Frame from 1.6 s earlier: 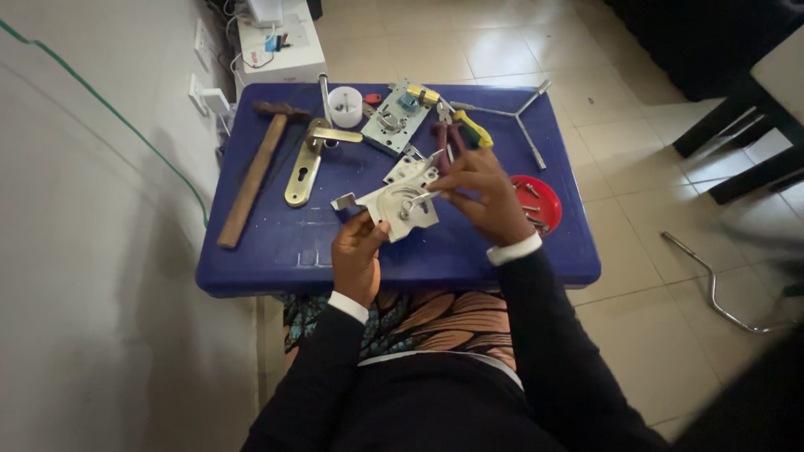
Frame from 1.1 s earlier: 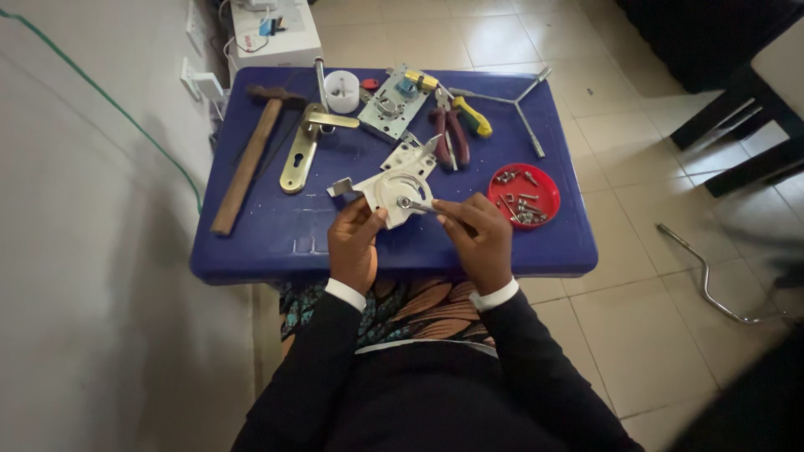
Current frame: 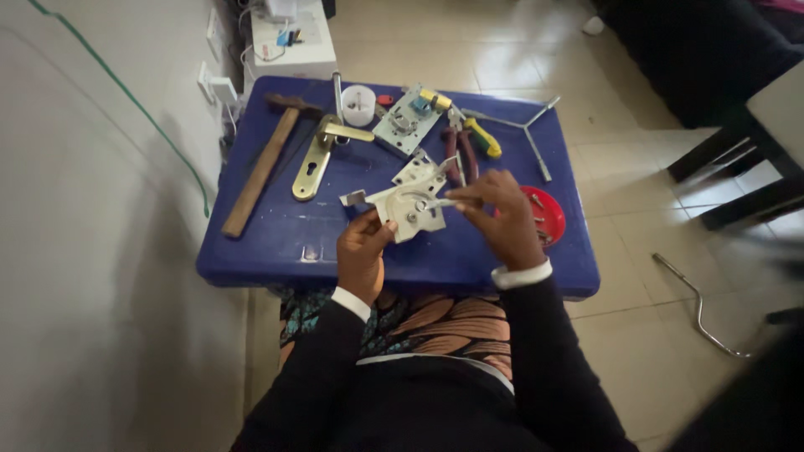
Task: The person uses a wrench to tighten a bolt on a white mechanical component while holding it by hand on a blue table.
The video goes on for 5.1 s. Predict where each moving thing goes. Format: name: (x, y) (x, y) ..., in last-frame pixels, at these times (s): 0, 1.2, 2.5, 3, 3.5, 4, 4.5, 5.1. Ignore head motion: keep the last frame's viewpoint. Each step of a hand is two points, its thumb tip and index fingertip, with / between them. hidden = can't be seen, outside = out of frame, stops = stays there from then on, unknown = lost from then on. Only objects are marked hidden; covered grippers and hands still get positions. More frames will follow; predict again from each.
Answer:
small silver wrench: (445, 203) (435, 205) (437, 227) stops
right hand: (454, 209)/(451, 196) (447, 205)/(439, 196) (447, 239)/(443, 220) (449, 235)/(445, 218) (449, 234)/(444, 216) (450, 233)/(447, 214) (445, 237)/(443, 221) (447, 239)/(443, 219)

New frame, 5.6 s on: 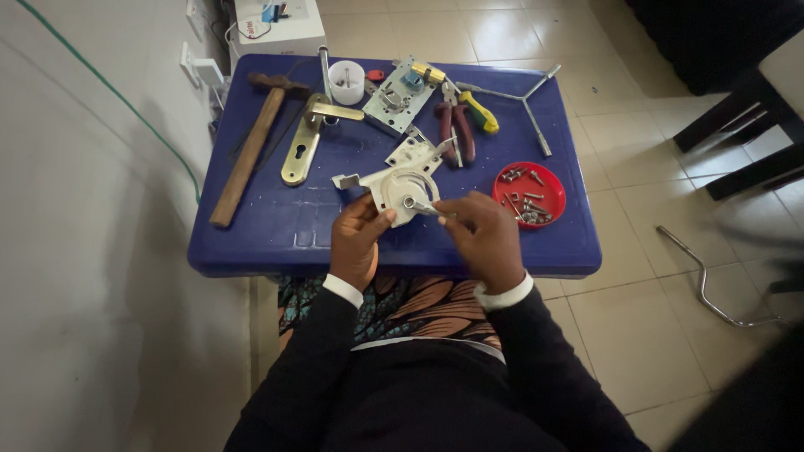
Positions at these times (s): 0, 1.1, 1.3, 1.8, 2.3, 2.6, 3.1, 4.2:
white metal bracket assembly: (398, 191) (402, 189) (398, 188) (393, 180) (391, 176) (392, 173) stops
small silver wrench: (433, 211) (439, 203) (436, 200) (433, 187) (437, 187) (440, 188) (439, 190) (438, 197)
left hand: (392, 214)/(390, 191) (393, 214)/(390, 188) (391, 210)/(386, 185) (388, 206)/(382, 184) (385, 203)/(376, 180) (385, 201)/(375, 177) stops
right hand: (441, 224)/(437, 206) (444, 213)/(444, 195) (442, 209)/(440, 190) (445, 196)/(436, 177) (446, 195)/(442, 177) (451, 198)/(447, 182) (449, 199)/(444, 182) (444, 205)/(442, 190)

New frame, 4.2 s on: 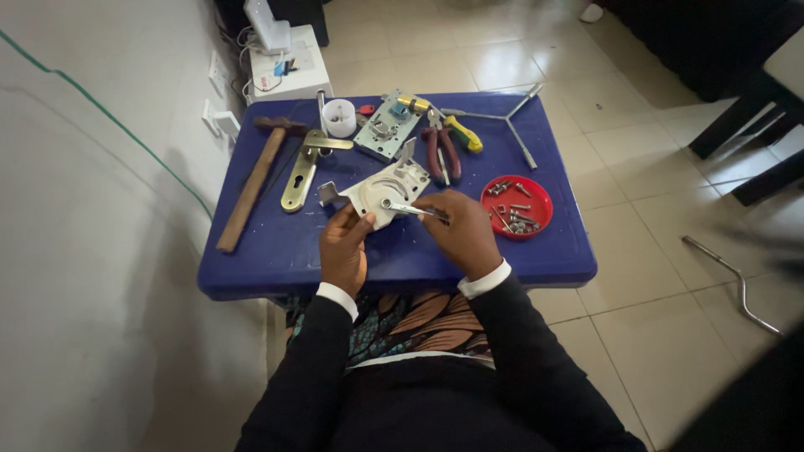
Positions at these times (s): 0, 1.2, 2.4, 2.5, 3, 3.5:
small silver wrench: (413, 211) (410, 209) (412, 214) (411, 215) (411, 218) (401, 194)
right hand: (419, 218)/(417, 205) (419, 218)/(410, 202) (418, 224)/(408, 207) (417, 224)/(407, 208) (419, 226)/(408, 211) (413, 190)/(403, 185)

